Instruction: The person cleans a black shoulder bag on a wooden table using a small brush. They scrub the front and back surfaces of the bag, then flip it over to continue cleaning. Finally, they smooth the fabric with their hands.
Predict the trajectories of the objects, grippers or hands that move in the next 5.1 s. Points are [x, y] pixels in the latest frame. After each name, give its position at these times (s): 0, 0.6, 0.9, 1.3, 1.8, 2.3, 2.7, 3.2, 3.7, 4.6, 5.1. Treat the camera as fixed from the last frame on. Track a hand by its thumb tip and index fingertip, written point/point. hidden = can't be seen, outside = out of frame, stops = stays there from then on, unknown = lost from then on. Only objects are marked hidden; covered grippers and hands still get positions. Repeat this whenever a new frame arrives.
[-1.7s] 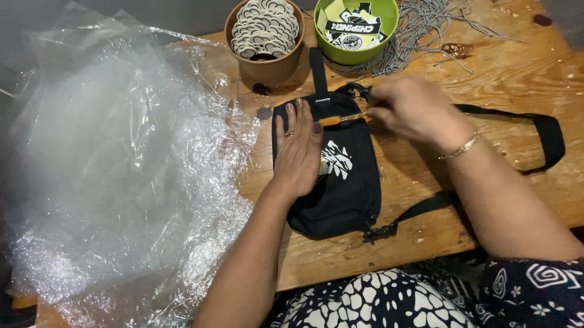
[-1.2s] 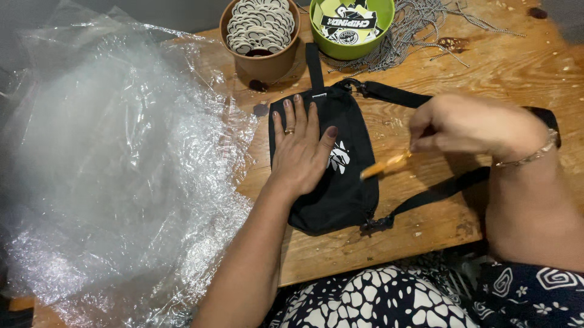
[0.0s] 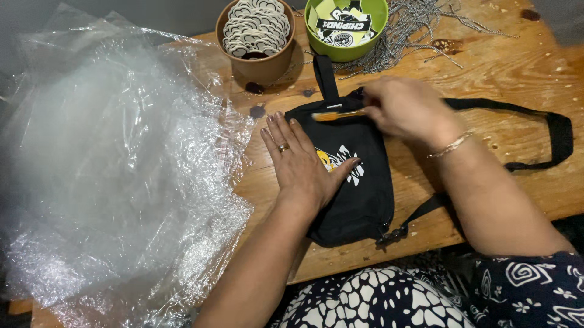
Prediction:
black shoulder bag: [342, 171] [332, 168] [342, 184] [361, 195] [360, 203] [352, 176] [343, 157] [345, 146] [348, 154] stops
orange toothbrush: [347, 114] [359, 123] [366, 128] [361, 151] [348, 149] [358, 121] [379, 68] [365, 100] [339, 115] [358, 115] [362, 117]
left hand: [359, 164]/[293, 122] [347, 155]/[292, 129] [326, 158]/[288, 139] [325, 146]/[302, 140] [330, 139]/[293, 106] [281, 150]/[265, 138] [299, 143]/[264, 120] [318, 139]/[290, 105] [358, 167]/[329, 133] [353, 147]/[316, 116] [355, 148]/[311, 108]
right hand: [370, 112]/[369, 104] [429, 89]/[435, 86] [392, 122]/[393, 118] [368, 160]/[382, 140] [364, 152]/[356, 141] [384, 139]/[377, 121] [385, 87]/[387, 65] [384, 107]/[382, 100] [362, 120]/[354, 119] [385, 116]/[370, 111] [392, 116]/[374, 112]

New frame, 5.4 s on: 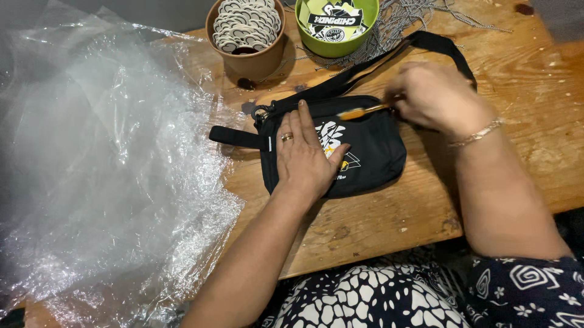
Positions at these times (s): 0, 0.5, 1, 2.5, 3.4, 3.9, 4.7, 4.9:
orange toothbrush: [370, 109] [372, 108] [375, 107] [383, 97] [398, 96] [361, 106] [398, 115] [349, 157]
left hand: [348, 144]/[300, 103] [349, 146]/[303, 103] [349, 147]/[305, 104] [347, 146]/[304, 113] [348, 152]/[307, 118] [349, 154]/[307, 121] [351, 145]/[307, 115] [338, 137]/[306, 113]
right hand: [405, 103]/[388, 104] [401, 99]/[391, 100] [405, 99]/[394, 100] [421, 101]/[406, 95] [428, 94]/[413, 92] [389, 106]/[376, 98] [426, 109]/[419, 107] [368, 146]/[359, 141]

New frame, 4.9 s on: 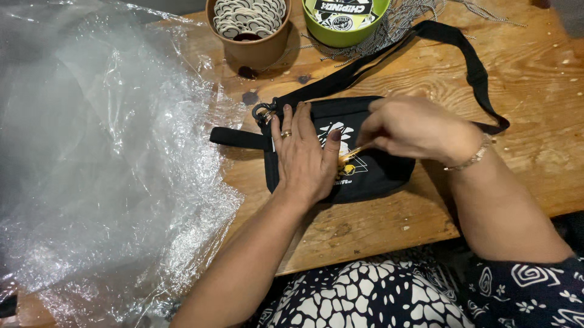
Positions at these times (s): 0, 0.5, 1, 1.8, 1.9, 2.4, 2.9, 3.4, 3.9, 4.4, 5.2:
black shoulder bag: [339, 150] [339, 150] [339, 150] [339, 150] [337, 155] [337, 157] [335, 149] [330, 154] [330, 154] [332, 155] [365, 146]
orange toothbrush: [352, 153] [355, 172] [366, 125] [322, 77] [315, 82] [341, 25] [357, 84] [344, 123] [377, 131] [304, 108] [430, 26]
left hand: [342, 133]/[309, 106] [344, 132]/[314, 106] [347, 136]/[312, 107] [364, 149]/[326, 107] [361, 149]/[326, 109] [369, 153]/[325, 108] [353, 136]/[308, 108] [337, 148]/[310, 114] [322, 147]/[307, 108] [296, 136]/[289, 133] [311, 128]/[317, 121]
right hand: [372, 142]/[363, 137] [385, 172]/[377, 175] [390, 151]/[372, 129] [348, 91]/[326, 69] [343, 92]/[323, 77] [365, 33]/[374, 23] [376, 87]/[377, 76] [363, 124]/[359, 119] [406, 127]/[398, 128] [324, 127]/[291, 70] [383, 93]/[351, 17]

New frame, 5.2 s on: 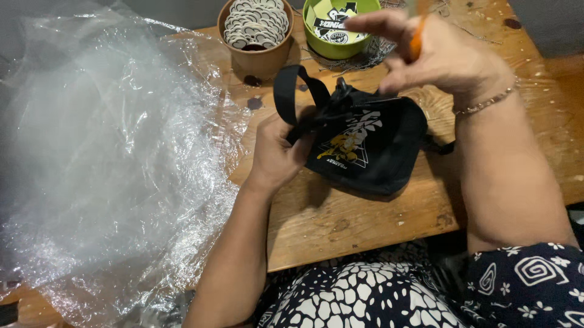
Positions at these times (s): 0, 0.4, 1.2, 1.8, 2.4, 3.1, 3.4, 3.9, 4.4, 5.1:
black shoulder bag: [363, 141] [366, 68] [313, 136] [316, 158] [322, 165] [340, 156] [346, 170] [333, 160] [336, 150] [336, 150]
orange toothbrush: [418, 36] [452, 22] [368, 116] [355, 97] [388, 45] [336, 95] [326, 118] [365, 86] [316, 138] [330, 124]
left hand: [315, 125]/[320, 120] [270, 96]/[295, 99] [292, 135]/[268, 125] [301, 119]/[293, 117] [289, 134]/[293, 124] [285, 127]/[272, 150] [298, 118]/[278, 119] [273, 136]/[267, 111] [310, 127]/[302, 117] [315, 122]/[297, 109]
right hand: [379, 93]/[351, 28] [389, 68]/[399, 43] [381, 128]/[382, 119] [365, 119]/[361, 107] [396, 57]/[397, 49] [355, 117]/[345, 95] [342, 127]/[324, 112] [386, 101]/[379, 87] [331, 161]/[320, 143] [348, 157]/[338, 131]

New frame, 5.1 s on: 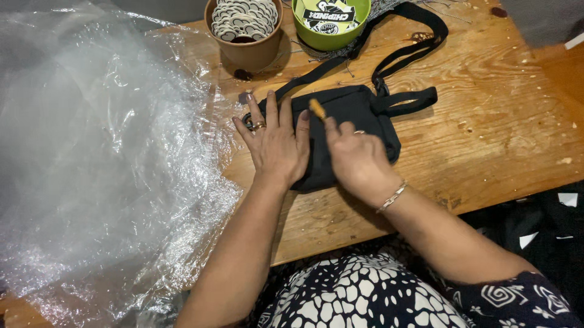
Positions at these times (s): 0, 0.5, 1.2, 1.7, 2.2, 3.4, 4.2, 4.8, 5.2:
orange toothbrush: [322, 116] [303, 119] [359, 103] [364, 114] [363, 109] [327, 159] [342, 152] [353, 147] [381, 123]
left hand: [307, 113]/[288, 102] [308, 115]/[288, 103] [299, 108]/[289, 102] [295, 106]/[288, 100] [312, 111]/[290, 100] [306, 127]/[288, 97] [307, 114]/[286, 93] [315, 122]/[288, 97] [311, 127]/[289, 97]
right hand: [342, 148]/[331, 122] [330, 147]/[314, 125] [374, 129]/[364, 109] [378, 146]/[370, 119] [377, 152]/[368, 115] [355, 188]/[335, 162] [320, 192]/[306, 173] [373, 182]/[358, 155] [398, 153]/[383, 130]

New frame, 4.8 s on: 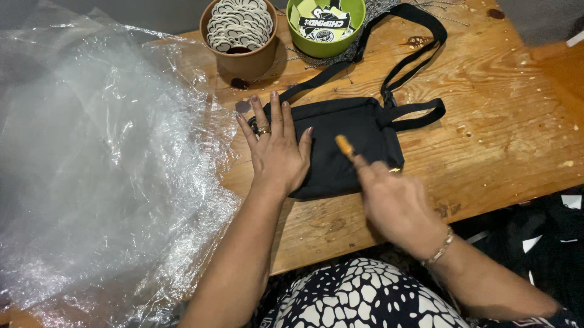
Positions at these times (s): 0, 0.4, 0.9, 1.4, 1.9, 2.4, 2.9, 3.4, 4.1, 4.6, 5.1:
orange toothbrush: [350, 154] [378, 130] [352, 111] [380, 106] [398, 100] [387, 129] [398, 154] [389, 79] [333, 19] [349, 17] [389, 90]
left hand: [312, 130]/[285, 105] [308, 135]/[286, 105] [303, 145]/[284, 100] [308, 146]/[291, 106] [306, 144]/[290, 104] [308, 132]/[292, 103] [311, 132]/[292, 104] [307, 138]/[291, 105] [308, 141]/[291, 104] stops
right hand: [371, 189]/[356, 162] [396, 160]/[381, 136] [373, 140]/[359, 119] [399, 130]/[391, 124] [418, 132]/[413, 122] [407, 158]/[402, 152] [412, 184]/[422, 176] [405, 110]/[400, 87] [332, 28]/[354, 26] [386, 25]/[367, 17] [422, 106]/[423, 90]

